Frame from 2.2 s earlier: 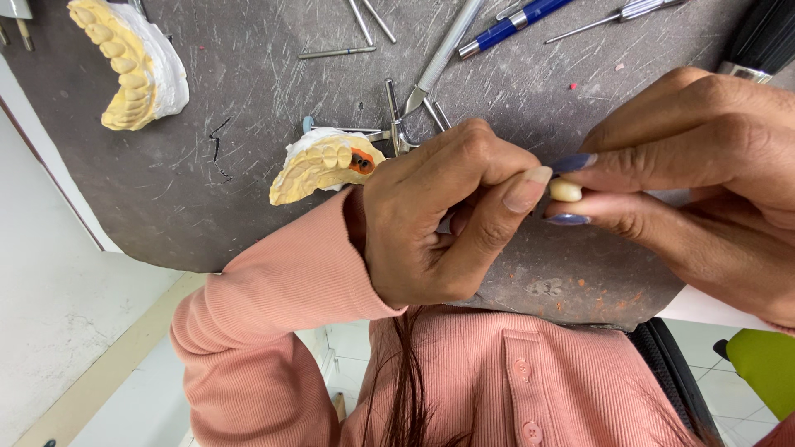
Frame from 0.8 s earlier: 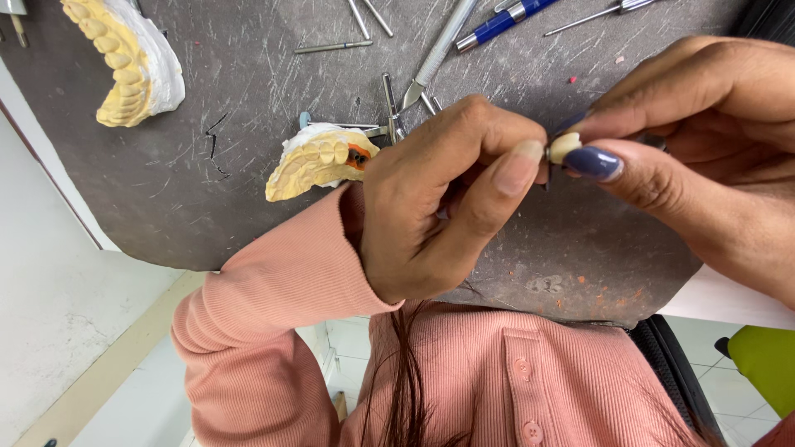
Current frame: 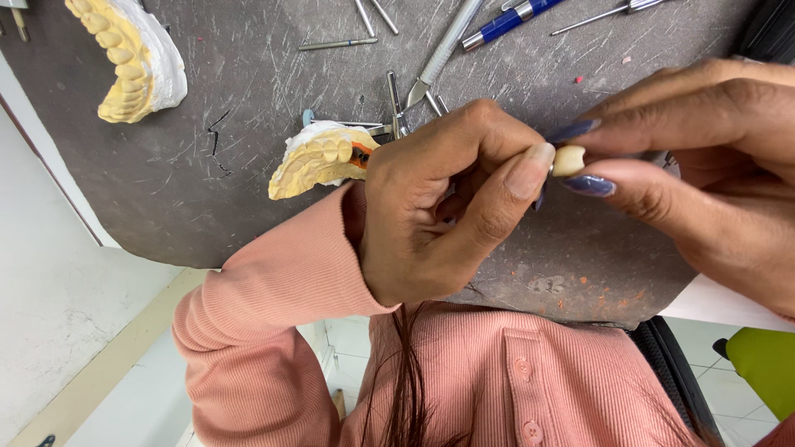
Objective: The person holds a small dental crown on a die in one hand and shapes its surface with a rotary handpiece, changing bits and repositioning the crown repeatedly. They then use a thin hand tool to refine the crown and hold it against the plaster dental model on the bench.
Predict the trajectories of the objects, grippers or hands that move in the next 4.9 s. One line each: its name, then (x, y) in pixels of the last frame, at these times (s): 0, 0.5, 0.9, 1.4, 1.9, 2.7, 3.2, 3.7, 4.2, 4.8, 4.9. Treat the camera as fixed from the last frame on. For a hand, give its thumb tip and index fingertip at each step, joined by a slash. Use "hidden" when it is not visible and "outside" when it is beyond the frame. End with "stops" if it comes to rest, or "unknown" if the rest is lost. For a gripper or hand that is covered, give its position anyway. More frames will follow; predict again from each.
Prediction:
ivory dental crown with metal base: (568, 160) (590, 181) (572, 189) (571, 213) (572, 164) hidden hidden (551, 197) (536, 157) hidden hidden
left hand: (533, 177)/(531, 186) (523, 203)/(517, 198) (545, 199)/(541, 176) (562, 198)/(553, 190) (545, 180)/(533, 178) (533, 216)/(574, 183) (524, 198)/(564, 179) (544, 202)/(536, 175) (521, 182)/(520, 160) (560, 212)/(531, 200) (561, 201)/(532, 209)
right hand: (591, 181)/(585, 142) (600, 183)/(588, 163) (600, 211)/(592, 177) (592, 243)/(573, 209) (595, 168)/(595, 143) (604, 188)/(595, 160) (598, 210)/(595, 166) (640, 173)/(621, 139) (562, 213)/(609, 146) (571, 216)/(567, 174) (575, 212)/(573, 170)

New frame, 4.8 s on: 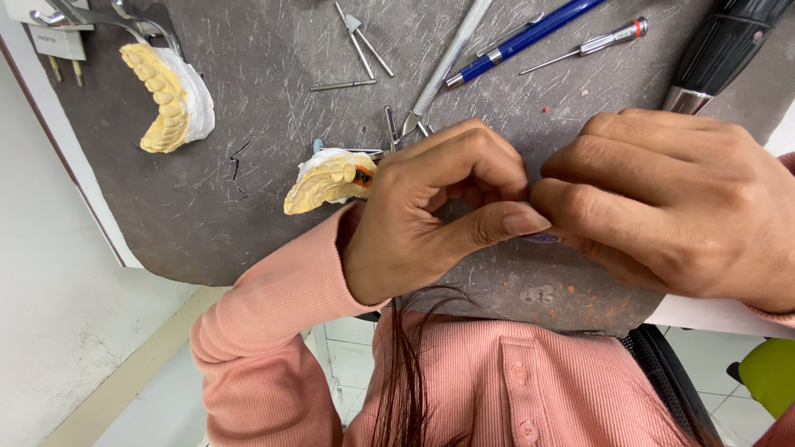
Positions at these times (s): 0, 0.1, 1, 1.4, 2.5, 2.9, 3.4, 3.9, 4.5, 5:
ivory dental crown with metal base: hidden hidden (536, 235) (535, 233) (528, 205) (570, 264) (564, 255) (535, 202) (501, 184) (515, 199)
small silver screwdriver with red band: (585, 48) (585, 48) (585, 48) (585, 48) (585, 48) (585, 48) (594, 48) (617, 79) (655, 184) (597, 238)
left hand: (533, 220)/(510, 212) (534, 212)/(514, 222) (549, 253)/(535, 219) (541, 254)/(532, 221) (519, 216)/(485, 239) (563, 269)/(587, 238) (556, 271)/(585, 249) (532, 217)/(542, 188) (491, 205)/(487, 170) (496, 207)/(504, 187)
right hand: (550, 228)/(541, 190) (553, 224)/(545, 187) (564, 236)/(563, 244) (565, 220)/(559, 228) (559, 224)/(578, 171) (650, 94)/(624, 79) (651, 53)/(635, 27) (663, 80)/(641, 52) (630, 220)/(640, 213) (618, 272)/(631, 243)

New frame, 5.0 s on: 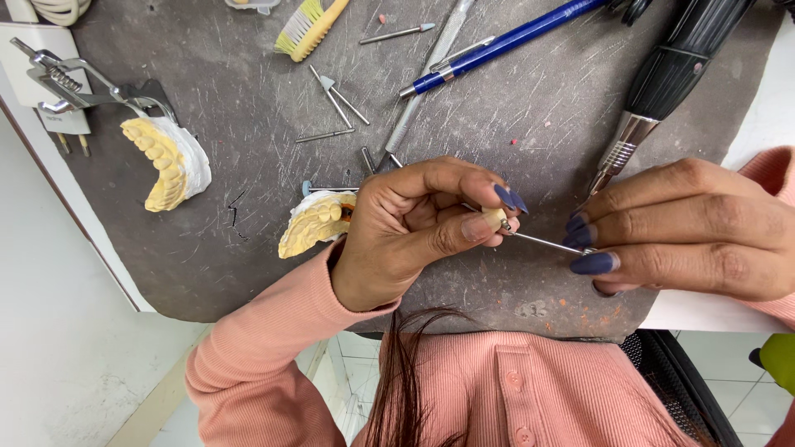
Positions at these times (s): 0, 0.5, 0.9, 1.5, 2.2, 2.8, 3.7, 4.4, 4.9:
ivory dental crown with metal base: (496, 220) (492, 216) (489, 213) (487, 212) (486, 211) (505, 234) (507, 265) (495, 239) hidden
small silver screwdriver with red band: (578, 251) (545, 192) (521, 201) (522, 198) (524, 195) (519, 137) (519, 137) (507, 133) (543, 216)
left hand: (478, 229)/(485, 209) (479, 218)/(475, 195) (489, 225)/(479, 197) (509, 266)/(501, 239) (480, 218)/(469, 198) (510, 255)/(480, 235) (524, 283)/(497, 252) (478, 243)/(483, 223) (486, 209)/(489, 187)
right hand: (602, 281)/(609, 255) (564, 211)/(568, 184) (555, 203)/(550, 180) (529, 219)/(527, 189) (536, 201)/(541, 174) (523, 237)/(520, 202) (531, 275)/(523, 244) (567, 155)/(554, 141) (604, 283)/(600, 258)

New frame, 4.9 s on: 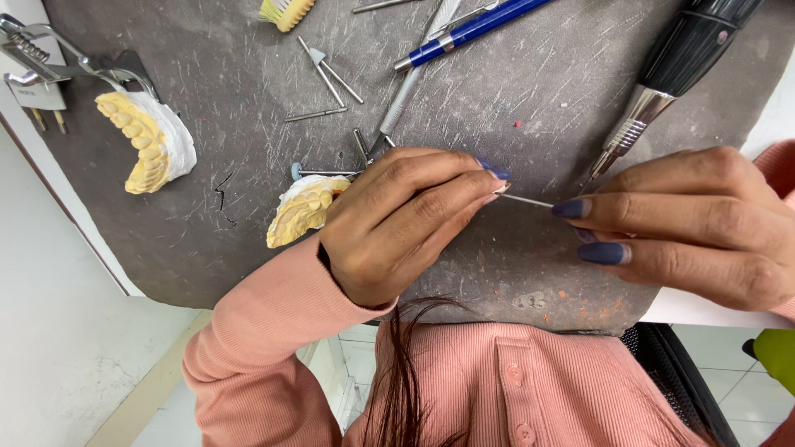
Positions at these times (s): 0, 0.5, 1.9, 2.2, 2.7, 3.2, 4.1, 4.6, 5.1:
ivory dental crown with metal base: hidden hidden (502, 193) (519, 207) (520, 215) (525, 230) (520, 220) (531, 229) (539, 242)
small silver screwdriver with red band: (548, 205) (547, 200) (518, 121) stops
left hand: (488, 197)/(493, 173) (488, 197)/(493, 173) (478, 219)/(484, 200) (498, 221)/(500, 207) (528, 233)/(499, 202) (525, 240)/(504, 223) (490, 242)/(480, 216) (502, 240)/(503, 212) (518, 259)/(523, 229)
right hand: (609, 276)/(606, 251) (609, 264)/(618, 245) (537, 192)/(531, 143) (527, 214)/(531, 183) (540, 221)/(537, 193) (541, 234)/(545, 215) (541, 224)/(536, 195) (547, 241)/(545, 202) (533, 250)/(533, 202)

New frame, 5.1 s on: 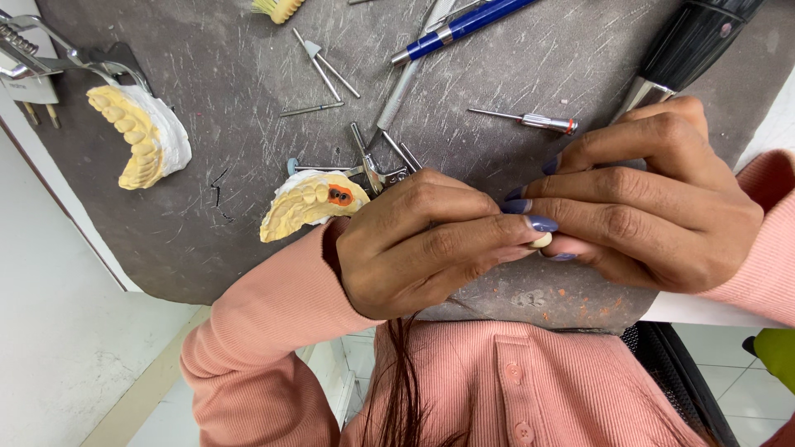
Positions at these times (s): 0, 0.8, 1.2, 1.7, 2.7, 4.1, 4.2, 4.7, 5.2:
ivory dental crown with metal base: (540, 240) hidden hidden (519, 225) (519, 229) hidden hidden (514, 223) (515, 225)
left hand: (518, 257)/(524, 226) (485, 230)/(481, 199) (465, 216)/(454, 187) (495, 247)/(483, 216) (507, 246)/(486, 205) (503, 240)/(491, 213) (499, 238)/(494, 209) (504, 241)/(498, 212) (498, 240)/(500, 217)
right hand: (534, 248)/(534, 198) (578, 194)/(575, 182) (625, 131)/(624, 93) (541, 221)/(551, 183) (532, 229)/(543, 197) (549, 198)/(559, 176) (551, 195)/(554, 176) (540, 208)/(542, 184) (540, 217)/(543, 189)

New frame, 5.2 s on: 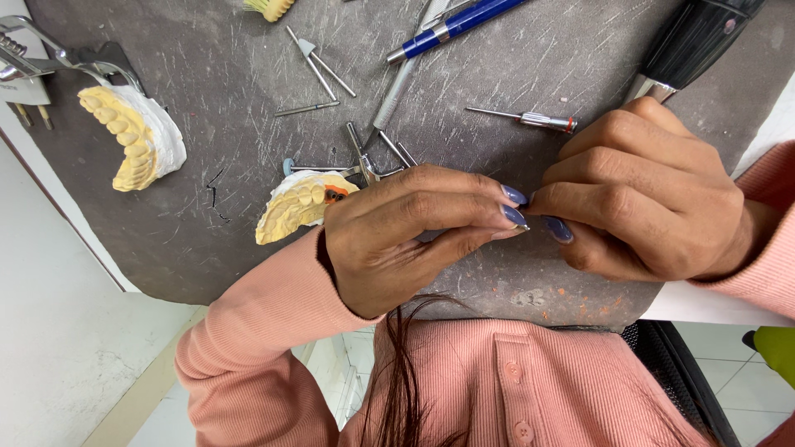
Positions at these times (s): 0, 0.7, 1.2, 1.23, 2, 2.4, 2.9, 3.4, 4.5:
ivory dental crown with metal base: (514, 223) (515, 226) (513, 226) (516, 226) (522, 234) (522, 235) (523, 238) (522, 242) (535, 248)
left hand: (497, 238)/(498, 215) (491, 244)/(496, 227) (494, 248)/(480, 230) (495, 249)/(482, 230) (497, 250)/(490, 236) (495, 251)/(487, 241) (496, 250)/(490, 242) (495, 260)/(482, 237) (501, 265)/(503, 243)
right hand: (539, 214)/(542, 186) (520, 235)/(540, 196) (532, 244)/(549, 206) (533, 243)/(549, 205) (531, 246)/(552, 204) (530, 242)/(546, 204) (533, 243)/(542, 205) (539, 249)/(543, 212) (539, 251)/(549, 213)

